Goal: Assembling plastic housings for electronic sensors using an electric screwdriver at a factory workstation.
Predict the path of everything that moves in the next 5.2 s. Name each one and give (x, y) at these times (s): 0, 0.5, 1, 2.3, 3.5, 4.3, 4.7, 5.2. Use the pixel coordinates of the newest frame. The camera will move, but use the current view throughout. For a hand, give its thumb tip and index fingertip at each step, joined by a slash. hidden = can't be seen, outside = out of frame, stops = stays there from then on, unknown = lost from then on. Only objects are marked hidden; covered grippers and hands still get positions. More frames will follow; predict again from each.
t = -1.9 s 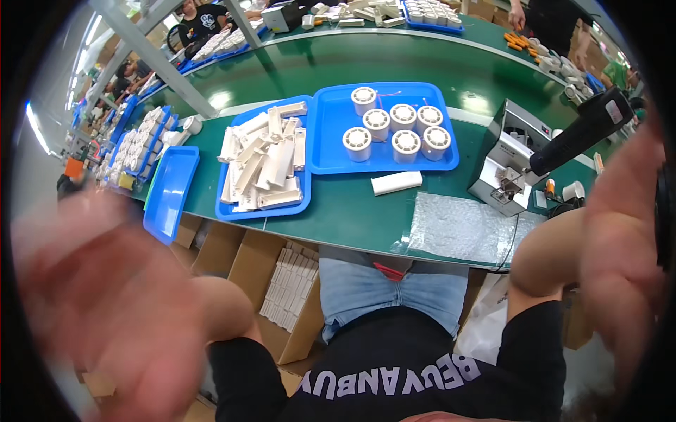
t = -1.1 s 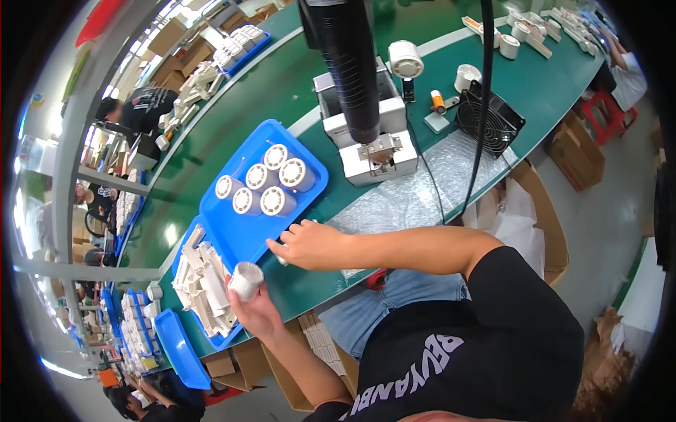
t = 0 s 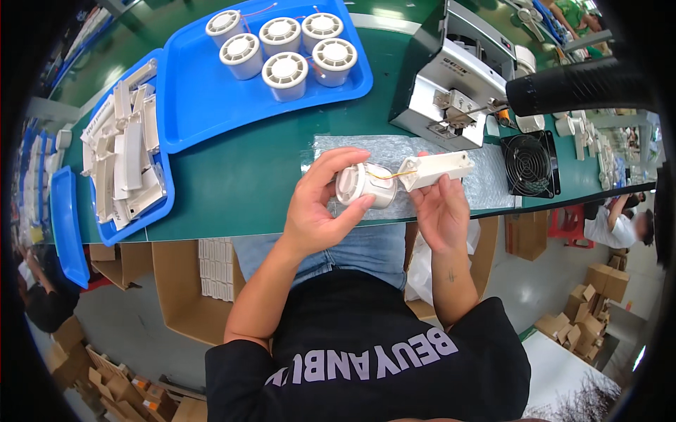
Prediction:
white round vented housing: (365, 185) (356, 188) (356, 187) (356, 187) (379, 185) (362, 190) (362, 191) (368, 195)
white plastic handle shell: (435, 169) (422, 169) (418, 169) (409, 204) (392, 179) (396, 177) (400, 175) (401, 170)
black electric screwdriver: (581, 89) (581, 89) (581, 89) (581, 89) (624, 116) (579, 154) (560, 139) (581, 143)
left hand: (369, 200)/(367, 155) (369, 202)/(376, 159) (366, 204)/(375, 158) (370, 213)/(381, 189) (358, 167)/(361, 166) (345, 161)/(345, 164) stops
right hand: (445, 178)/(436, 151) (410, 188)/(444, 124) (404, 192)/(430, 143) (394, 215)/(406, 180) unknown

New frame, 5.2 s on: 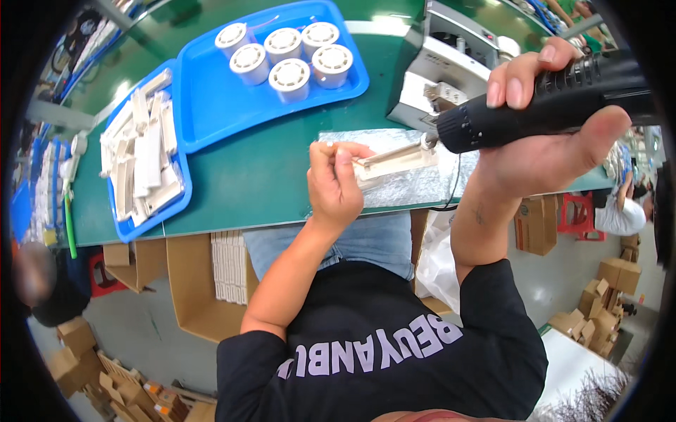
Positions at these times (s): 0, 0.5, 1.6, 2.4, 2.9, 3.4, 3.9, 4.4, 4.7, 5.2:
white round vented housing: (359, 174) (354, 180) (365, 181) (358, 178) (354, 177) (351, 182) (366, 179) (372, 187) (375, 185) (290, 131)
white plastic handle shell: (397, 161) (382, 159) (407, 162) (428, 152) (378, 152) (379, 160) (406, 161) (409, 170) (410, 173) (300, 87)
black electric screwdriver: (544, 103) (537, 36) (534, 112) (533, 126) (607, 123) (537, 62) (544, 111) (531, 129) (538, 132) (631, 171)
left hand: (345, 150)/(343, 154) (341, 149)/(341, 153) (345, 150)/(345, 152) (353, 144)/(353, 143) (335, 149)/(336, 150) (339, 152)/(340, 153) (346, 154)/(345, 155) (347, 158)/(345, 160) (350, 155)/(350, 156) (251, 96)/(261, 98)

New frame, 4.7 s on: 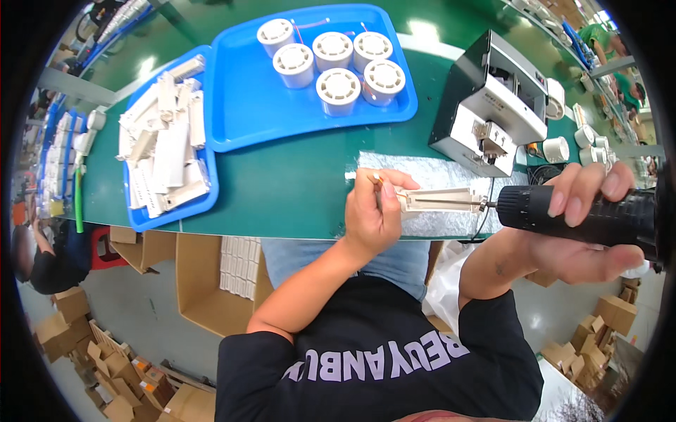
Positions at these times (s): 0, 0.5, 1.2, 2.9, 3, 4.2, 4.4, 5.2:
white round vented housing: (404, 207) (325, 137) outside stops
white plastic handle shell: (439, 200) (341, 94) outside stops
black electric screwdriver: (581, 213) (642, 251) (603, 130) stops
white round vented housing: (338, 91) (338, 91) (338, 91) (363, 159) (368, 162) (391, 204) (395, 205) (402, 210)
white plastic handle shell: hidden hidden hidden (439, 212) (441, 212) (428, 188) (431, 188) (422, 184)
left hand: (391, 181)/(391, 181) (295, 100)/(305, 105) (174, 104)/(165, 95) (369, 184)/(366, 141) (371, 186)/(369, 144) (401, 226)/(403, 180) (405, 225)/(406, 179) (421, 216)/(411, 172)

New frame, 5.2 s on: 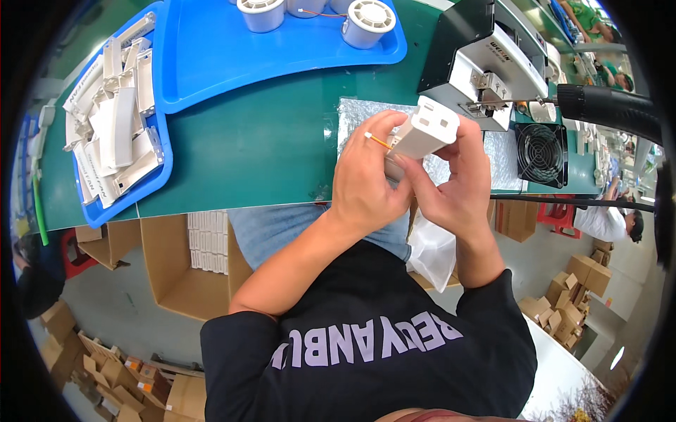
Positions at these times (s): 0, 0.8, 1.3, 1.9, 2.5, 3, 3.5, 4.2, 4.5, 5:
black electric screwdriver: (615, 110) (615, 110) (629, 102) (635, 132) (631, 182) (595, 132) (596, 144) (635, 107) (596, 89) (614, 153)
white round vented housing: (395, 160) (423, 170) (428, 173) (427, 173) (418, 170) (411, 169) (408, 165) (426, 173) stops
white plastic handle shell: (423, 131) (459, 156) (471, 176) (477, 161) (462, 156) (458, 154) (456, 148) (455, 142) (454, 145) (464, 152)
left hand: (414, 167)/(405, 118) (362, 128)/(371, 117) (401, 146)/(405, 144) (414, 143)/(420, 140) (379, 126)/(386, 136) (385, 125)/(390, 134) (381, 119)/(384, 136) (374, 112)/(378, 133) (377, 116)/(380, 133) (387, 120)/(390, 140)
right hand: (403, 157)/(429, 116) (413, 179)/(436, 138) (601, 82)/(620, 86) unknown

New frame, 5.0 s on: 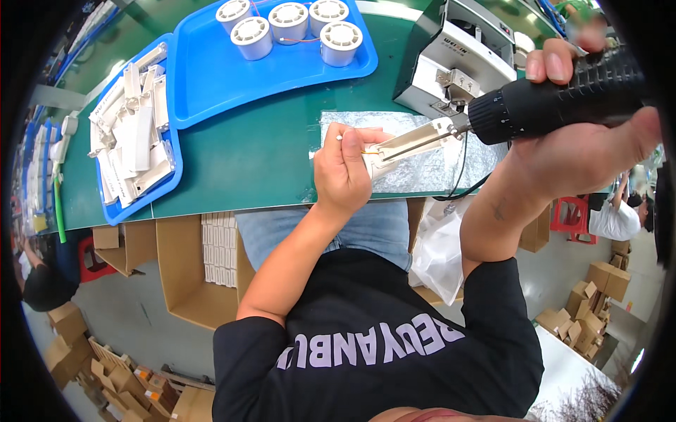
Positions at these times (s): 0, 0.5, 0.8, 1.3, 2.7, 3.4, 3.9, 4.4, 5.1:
black electric screwdriver: (560, 97) (564, 133) (602, 151) (547, 51) (593, 96) (581, 93) (583, 73) stops
white round vented housing: (375, 164) (377, 161) (370, 161) (372, 163) (367, 149) outside outside outside hidden
white plastic handle shell: (414, 141) (415, 143) (401, 134) (400, 137) (411, 126) outside outside outside hidden
white round vented housing: (251, 37) (251, 37) (251, 37) (251, 37) (251, 37) (251, 37) (251, 37) (250, 39) (297, 127)
white plastic handle shell: hidden hidden hidden hidden hidden hidden (210, 109) (401, 136) (433, 173)
left hand: (353, 127)/(362, 146) (355, 127)/(364, 144) (341, 128)/(352, 143) (340, 129)/(350, 145) (354, 95)/(361, 116) (161, 31)/(157, 34) (199, 97)/(180, 73) (262, 52)/(242, 21) (292, 153)/(307, 114)

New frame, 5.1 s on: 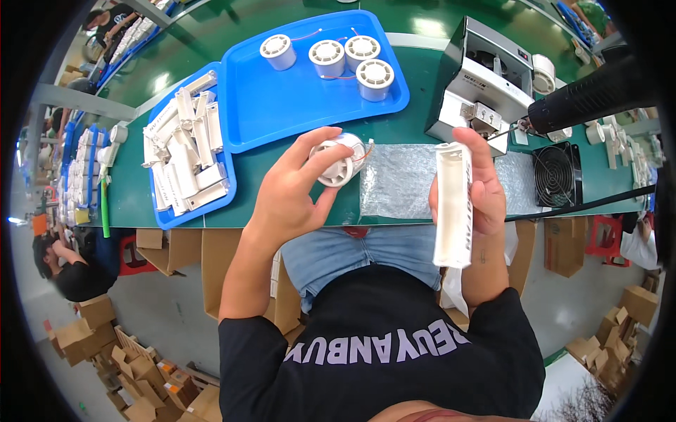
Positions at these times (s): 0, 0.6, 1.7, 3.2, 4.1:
white round vented housing: (340, 159) (342, 157) (394, 195) stops
white plastic handle shell: (453, 205) (426, 188) (422, 180) (437, 182) (432, 190)
left hand: (336, 181)/(348, 150) (336, 179)/(364, 160) (403, 216)/(406, 170) (404, 209)/(408, 162) (413, 207)/(414, 191)
right hand: (476, 187)/(448, 127) (437, 156)/(398, 150) (412, 198)/(416, 175) stops

